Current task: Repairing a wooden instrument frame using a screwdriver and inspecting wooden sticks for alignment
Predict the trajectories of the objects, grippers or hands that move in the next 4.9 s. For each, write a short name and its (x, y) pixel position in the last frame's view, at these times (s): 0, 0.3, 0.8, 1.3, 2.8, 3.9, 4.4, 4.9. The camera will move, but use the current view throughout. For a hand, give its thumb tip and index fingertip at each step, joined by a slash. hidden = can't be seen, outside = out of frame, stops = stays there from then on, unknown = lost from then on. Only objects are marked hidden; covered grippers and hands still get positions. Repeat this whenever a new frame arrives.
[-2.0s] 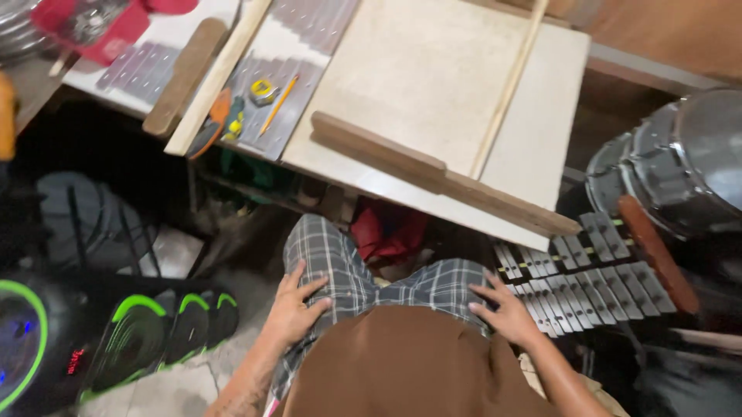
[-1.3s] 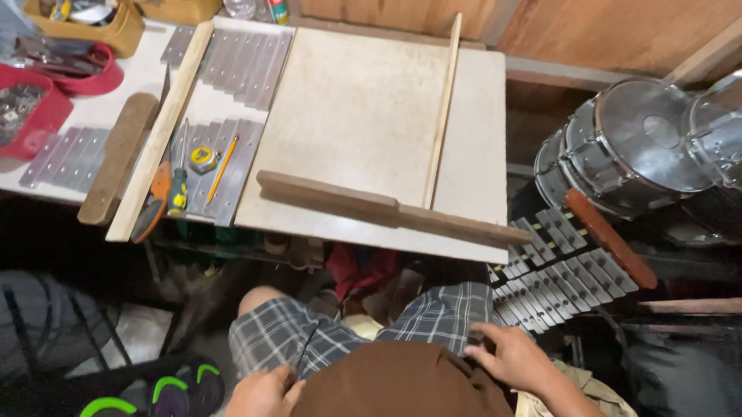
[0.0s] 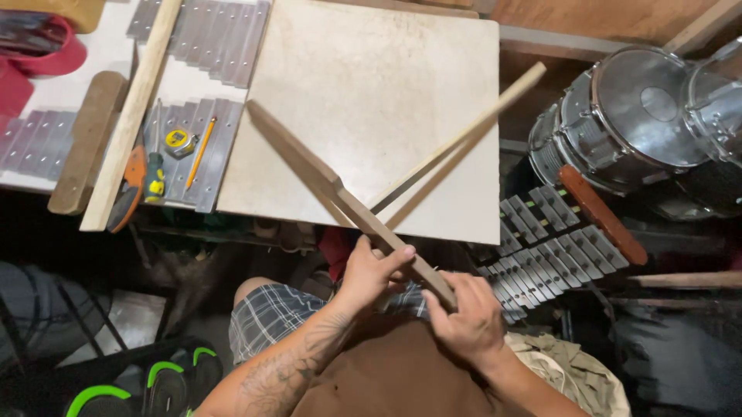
T-shaped wooden frame: (369, 218) (337, 205) (331, 192) (364, 159) (351, 60) stops
left hand: (412, 248)/(390, 244) (355, 247)/(354, 232) (314, 225)/(327, 205) (369, 150)/(367, 120) (384, 252)/(384, 259) (379, 251)/(376, 257) (379, 249)/(377, 259) (362, 277)/(367, 273)
right hand: (426, 293)/(438, 279) (433, 270)/(442, 246) (501, 287)/(500, 276) (451, 292)/(451, 291) (354, 224)/(368, 210) (359, 222)/(364, 211) (351, 222)/(363, 208) (381, 261)/(381, 259)

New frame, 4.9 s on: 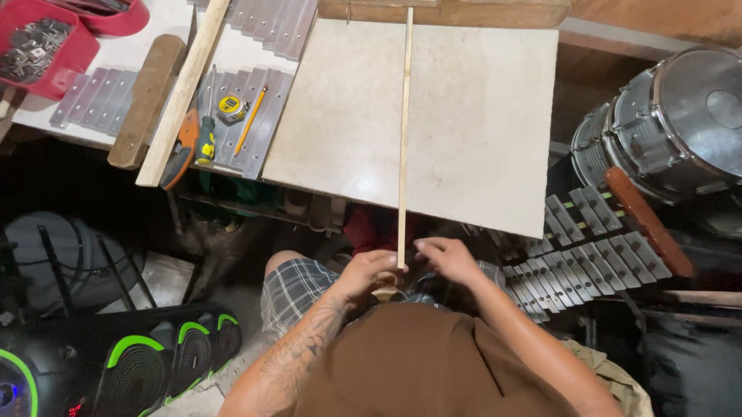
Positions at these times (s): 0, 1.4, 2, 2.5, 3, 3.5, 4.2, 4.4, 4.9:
T-shaped wooden frame: (409, 37) (414, 28) (406, 28) (411, 17) stops
long pale wooden stick: (189, 74) (189, 74) (189, 74) (189, 74) (193, 71) (178, 64) (175, 120) (212, 171) (263, 143)
left hand: (398, 259)/(401, 256) (437, 171)/(415, 147) (399, 259)/(389, 235) (247, 170)/(241, 169) (163, 171)/(146, 173) (137, 158)/(124, 161) outside outside (114, 74)/(144, 77)
right hand: (418, 244)/(416, 243) (417, 228)/(408, 216) (424, 250)/(420, 237) (432, 257)/(428, 244) (426, 261)/(423, 250) (395, 250)/(399, 230) (436, 236)/(445, 217) (444, 222)/(453, 189) (456, 254)/(462, 247)

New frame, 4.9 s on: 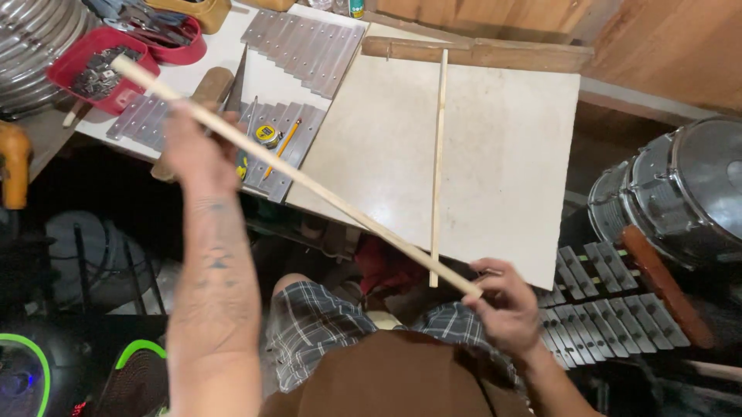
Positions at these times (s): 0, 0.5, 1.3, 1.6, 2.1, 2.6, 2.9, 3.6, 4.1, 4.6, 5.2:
long pale wooden stick: (296, 176) (399, 194) (396, 175) (397, 175) (397, 171) (392, 172) (386, 167) (395, 180) (399, 171) (403, 169) (406, 163)
left hand: (177, 107)/(201, 110) (399, 181)/(403, 178) (398, 193)/(406, 197) (398, 191)/(405, 199) (400, 197)/(408, 205) (392, 205)/(398, 210) (388, 208)/(397, 219) (403, 243)/(394, 233) (409, 232)/(402, 220) (419, 234)/(407, 218) (415, 222)/(404, 205)
right hand: (466, 300)/(473, 293) (409, 354)/(424, 324) (413, 294)/(424, 252) (416, 287)/(426, 259) (430, 279)/(434, 280) (404, 295)/(392, 269) (393, 290)/(386, 283) (431, 243)/(435, 229) (432, 255)/(443, 226) (426, 262)/(433, 229) (427, 261)/(433, 229)

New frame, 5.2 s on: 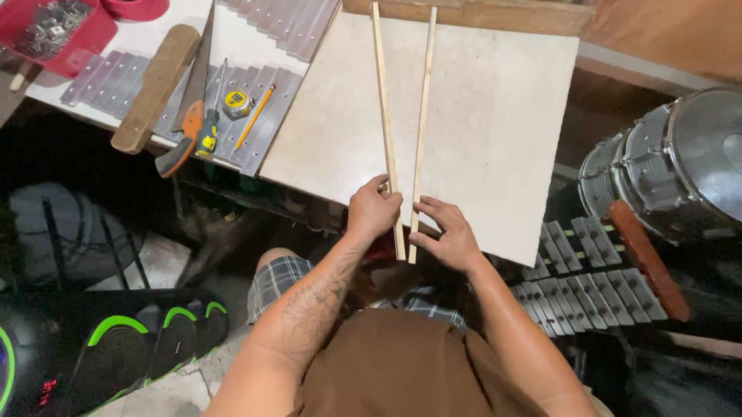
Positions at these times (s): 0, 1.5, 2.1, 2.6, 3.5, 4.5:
left hand: (397, 196)/(387, 178) (400, 195)/(388, 167) (399, 199)/(382, 167) (396, 192)/(368, 167) (464, 308)/(482, 209) (309, 272)/(261, 264)
right hand: (408, 236)/(415, 204) (412, 229)/(415, 203) (412, 229)/(414, 204) (412, 229)/(415, 202) (426, 266)/(418, 229) (473, 297)/(496, 298)

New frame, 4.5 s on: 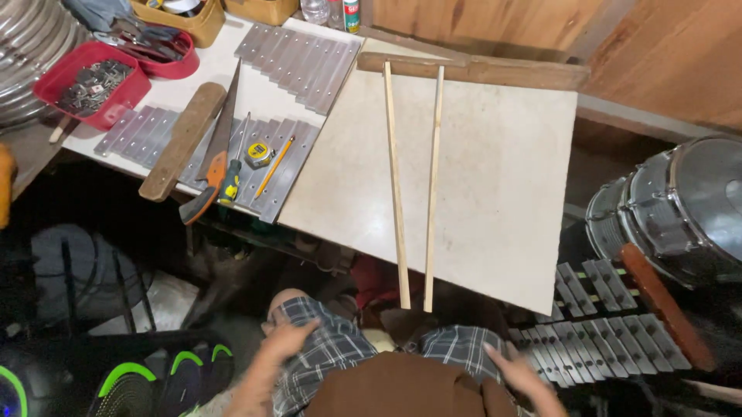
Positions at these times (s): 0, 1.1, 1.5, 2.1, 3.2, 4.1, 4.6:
long pale wooden stick: (395, 183) (395, 183) (395, 183) (395, 183) (393, 183) (381, 189) (385, 186)
left hand: (320, 318)/(271, 309) (264, 305)/(256, 301) (290, 340)/(285, 344) (280, 359)/(276, 360) (406, 273)/(376, 263) (389, 292)/(378, 273) (397, 288)/(384, 271)
right hand: (486, 344)/(509, 344) (503, 326)/(515, 315) (504, 330)/(509, 334) (501, 332)/(505, 341) (446, 293)/(449, 293) (422, 252)/(429, 230) (422, 254)/(428, 232)

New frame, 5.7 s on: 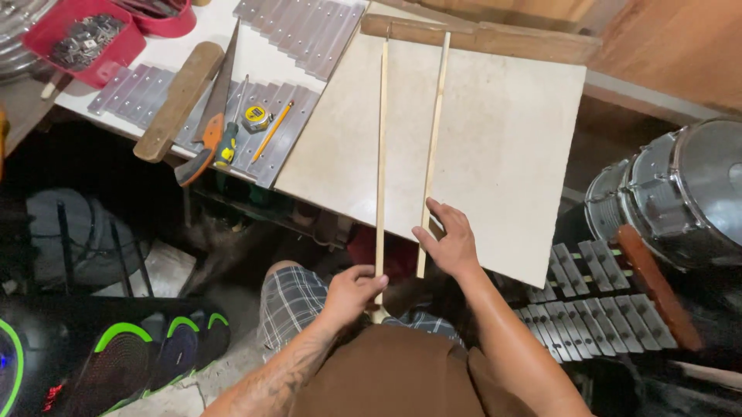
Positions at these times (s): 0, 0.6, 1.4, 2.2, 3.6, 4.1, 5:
T-shaped wooden frame: (444, 59) (447, 63) (445, 61) (444, 65) (448, 90) (432, 131) (406, 132)
long pale wooden stick: (381, 171) (374, 185) (413, 156) (379, 192) (264, 141) (286, 143) (464, 139)
left hand: (390, 278)/(376, 272) (369, 297)/(366, 291) (398, 321)/(383, 299) (396, 306)/(385, 299) (370, 319)/(355, 297) (366, 326)/(354, 299) (431, 350)/(416, 314)
right hand: (413, 230)/(430, 201) (436, 262)/(445, 238) (403, 238)/(414, 208) (435, 244)/(437, 211) (479, 247)/(485, 222) (534, 296)/(533, 269) (427, 265)/(424, 255)

